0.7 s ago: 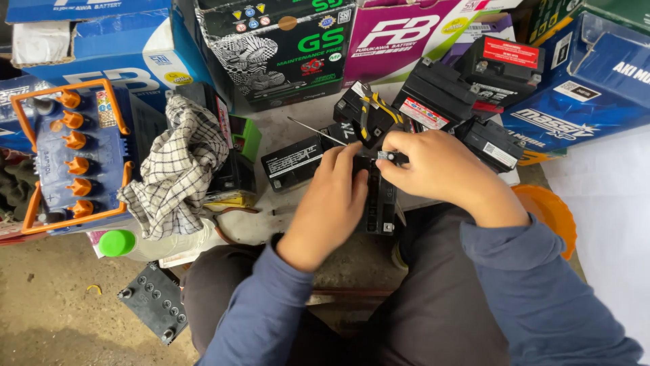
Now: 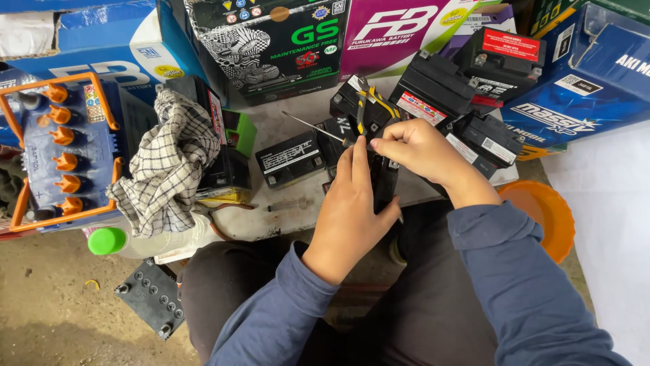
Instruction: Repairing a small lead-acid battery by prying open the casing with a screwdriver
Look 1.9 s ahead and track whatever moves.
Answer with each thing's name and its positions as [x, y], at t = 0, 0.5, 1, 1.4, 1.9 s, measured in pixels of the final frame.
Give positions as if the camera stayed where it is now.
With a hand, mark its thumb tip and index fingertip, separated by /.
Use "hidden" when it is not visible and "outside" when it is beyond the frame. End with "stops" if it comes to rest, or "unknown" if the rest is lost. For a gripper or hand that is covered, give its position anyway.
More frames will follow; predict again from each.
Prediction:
black-handled screwdriver: [395, 151] [399, 150] [400, 156] [397, 165] [397, 164]
left hand: [393, 201]/[359, 135] [393, 200]/[362, 141] [393, 198]/[365, 141] [401, 196]/[366, 146] [398, 202]/[373, 145]
right hand: [372, 144]/[388, 159] [381, 142]/[391, 160] [385, 139]/[399, 163] [385, 148]/[400, 165] [384, 148]/[400, 164]

